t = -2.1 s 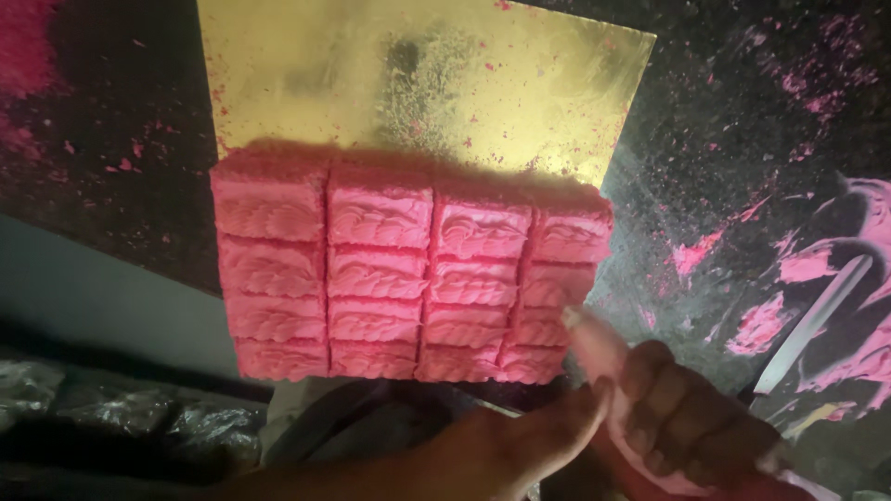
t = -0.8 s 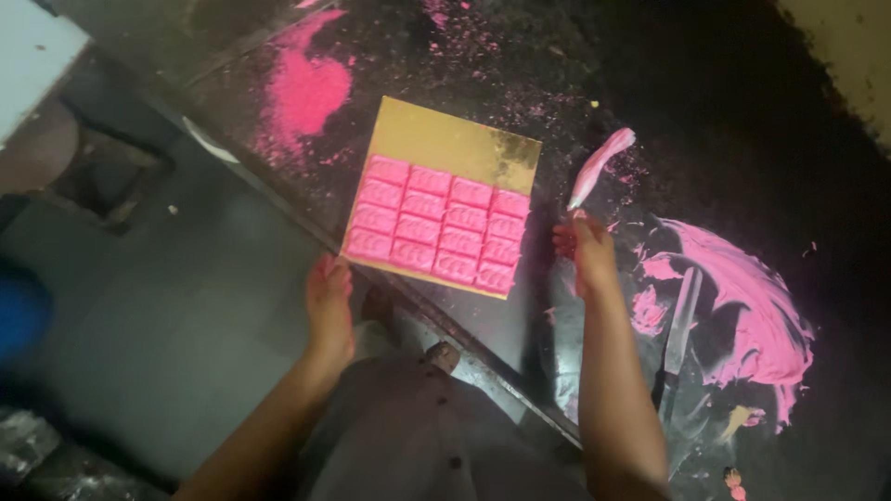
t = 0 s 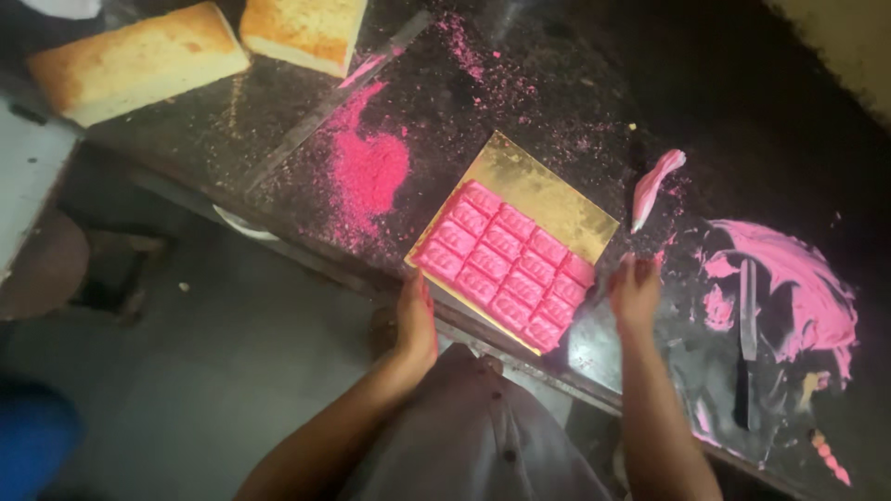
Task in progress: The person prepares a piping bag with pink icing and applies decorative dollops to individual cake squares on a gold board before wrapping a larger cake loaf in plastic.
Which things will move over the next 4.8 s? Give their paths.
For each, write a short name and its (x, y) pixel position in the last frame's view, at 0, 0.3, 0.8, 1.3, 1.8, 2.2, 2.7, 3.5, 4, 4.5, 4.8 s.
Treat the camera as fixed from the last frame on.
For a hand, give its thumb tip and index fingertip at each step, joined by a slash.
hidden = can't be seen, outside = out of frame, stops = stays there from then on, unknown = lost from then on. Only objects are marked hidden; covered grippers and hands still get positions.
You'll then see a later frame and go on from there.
gold board with pink cake squares: (512, 244) (498, 242) (512, 256) (508, 250) (522, 246) (523, 254) (523, 254) (523, 254) (490, 245) (457, 240) (326, 281)
left hand: (412, 276)/(419, 268) (421, 275)/(411, 266) (419, 212)/(414, 197) (466, 345)/(428, 310) (464, 331)/(429, 305) (475, 339)/(439, 310) (620, 461)/(618, 408) (355, 342)/(363, 327) (398, 288)/(407, 288) (390, 329)/(396, 320) (303, 425)/(309, 409)
right hand: (621, 255)/(623, 256) (594, 209)/(604, 205) (585, 297)/(595, 288) (566, 210)/(574, 174) (552, 291)/(555, 251) (597, 369)/(581, 353) (579, 455)/(502, 431) (532, 295)/(516, 269) (561, 274)/(559, 284) (540, 244)/(543, 254) (407, 253)/(415, 262)

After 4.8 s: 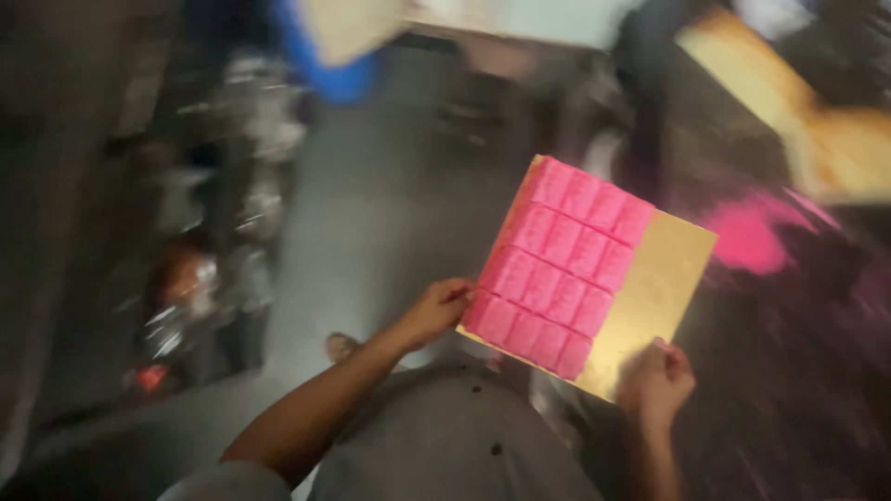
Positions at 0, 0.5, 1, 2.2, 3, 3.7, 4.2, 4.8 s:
gold board with pink cake squares: (585, 278) (101, 245) (8, 389) outside hidden hidden hidden hidden
left hand: (473, 297)/(482, 298) (175, 366)/(173, 349) (153, 433)/(144, 423) outside (365, 284)/(394, 280) (550, 350)/(566, 332) (613, 296)/(621, 278) (545, 230)/(553, 232)
right hand: (656, 341)/(651, 351) (165, 150)/(178, 155) outside outside (396, 338)/(431, 356) (566, 368)/(620, 401) (594, 389)/(647, 415) (594, 243)/(602, 204)

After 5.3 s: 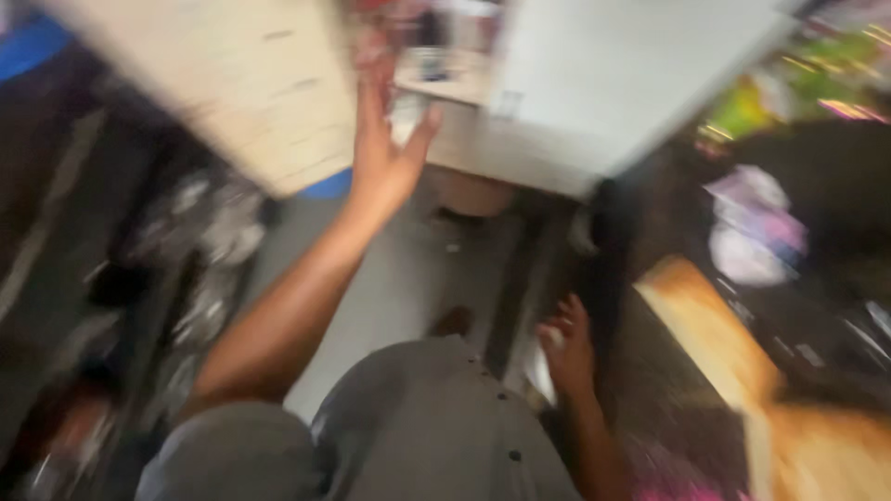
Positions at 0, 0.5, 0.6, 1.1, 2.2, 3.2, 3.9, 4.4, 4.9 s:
white cabinet door with beige inner side: (230, 84) outside (422, 3) (624, 52) (557, 246) stops
blue lid with QR card and scissors: outside outside outside outside outside outside outside (134, 66) (134, 66)
clear plastic bag: hidden hidden hidden hidden outside (283, 82) (267, 34) (121, 214) outside
left hand: (431, 117)/(384, 74) outside (323, 144)/(314, 124) outside outside (236, 5)/outside outside (50, 188)/outside outside
right hand: (545, 332)/(575, 301) (482, 283)/(505, 245) (487, 261)/(506, 214) (548, 136)/(621, 120) (509, 102)/(516, 75) outside outside (201, 50)/(208, 48) (133, 418)/(110, 422)

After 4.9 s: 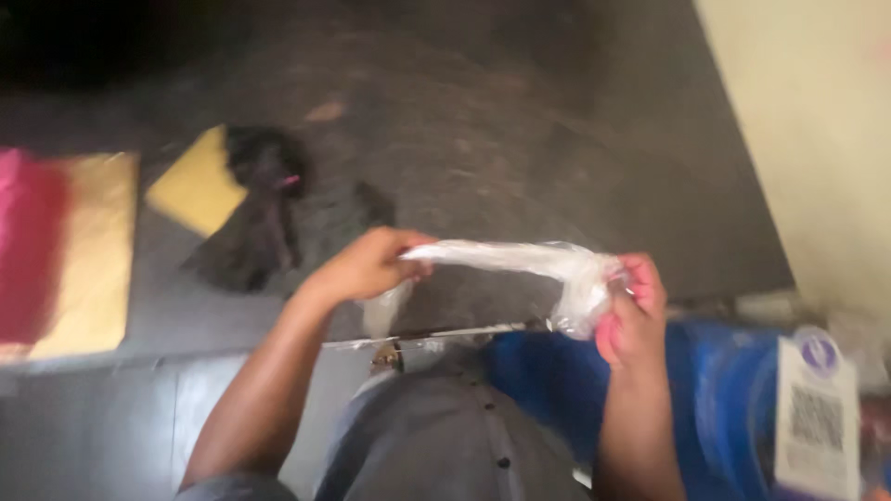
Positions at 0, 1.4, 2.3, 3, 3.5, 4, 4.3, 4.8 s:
clear plastic bag: (508, 267) outside outside outside outside outside outside outside
left hand: (424, 268)/(437, 252) outside outside outside outside outside outside outside
right hand: (611, 269)/(620, 260) outside outside outside outside unknown

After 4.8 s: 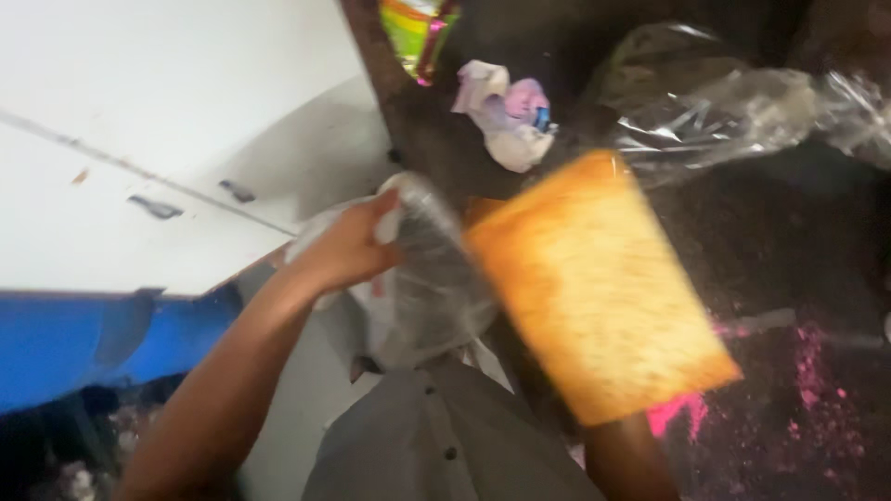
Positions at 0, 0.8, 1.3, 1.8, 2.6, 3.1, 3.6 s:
wide sponge cake slab: (601, 289) (305, 260) (305, 314) (261, 320) (372, 336) (388, 309) hidden
narrow sponge cake slab: (482, 210) (482, 210) (482, 210) (482, 210) (542, 262) (540, 248) (445, 278)
clear plastic bag: (411, 278) (255, 305) (314, 337) (368, 322) (397, 339) (411, 295) (446, 307)
left hand: (389, 258)/(393, 197) (361, 424)/(361, 382) (479, 375)/(508, 288) (557, 445)/(598, 391) (323, 345)/(330, 271) (382, 288)/(377, 242) (418, 277)/(416, 230)
right hand: (580, 292)/(558, 270) (307, 319)/(317, 292) (305, 322)/(314, 295) (296, 339)/(302, 314) (597, 245)/(613, 252) (589, 257)/(589, 237) (451, 288)/(464, 253)

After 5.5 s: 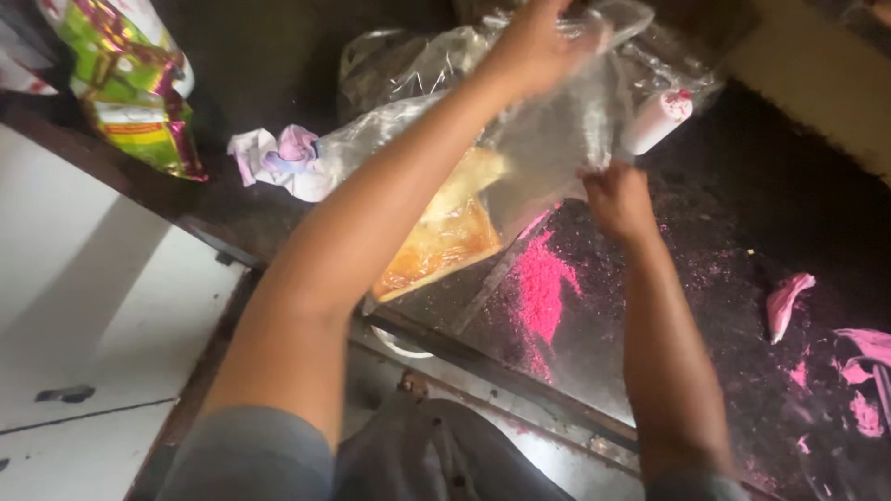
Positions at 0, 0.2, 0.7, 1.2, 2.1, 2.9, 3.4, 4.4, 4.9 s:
wide sponge cake slab: (434, 250) (441, 241) (441, 241) (459, 237) (485, 220) (485, 220) (480, 224) (453, 247) (481, 179)
narrow sponge cake slab: (462, 181) (478, 160) (459, 147) (437, 142) (462, 129) (457, 121) (451, 128) (443, 162) (432, 30)
clear plastic bag: (515, 153) (518, 147) (513, 149) (488, 149) (500, 142) (519, 142) (510, 150) (501, 173) (514, 109)
left hand: (605, 27)/outside (491, 232)/(488, 171) (451, 214)/(430, 152) (408, 238)/(403, 255) (379, 166)/(412, 183) (454, 193)/(477, 161) (456, 196)/(457, 176) (484, 141)/(457, 100) (444, 7)/(457, 8)
right hand: (586, 178)/(597, 170) (621, 184)/(617, 180) (469, 219)/(467, 215) (470, 198)/(483, 185) (456, 172)/(478, 191) (599, 172)/(610, 167) (508, 209)/(527, 198) (535, 215)/(574, 229) (632, 149)/(631, 143)

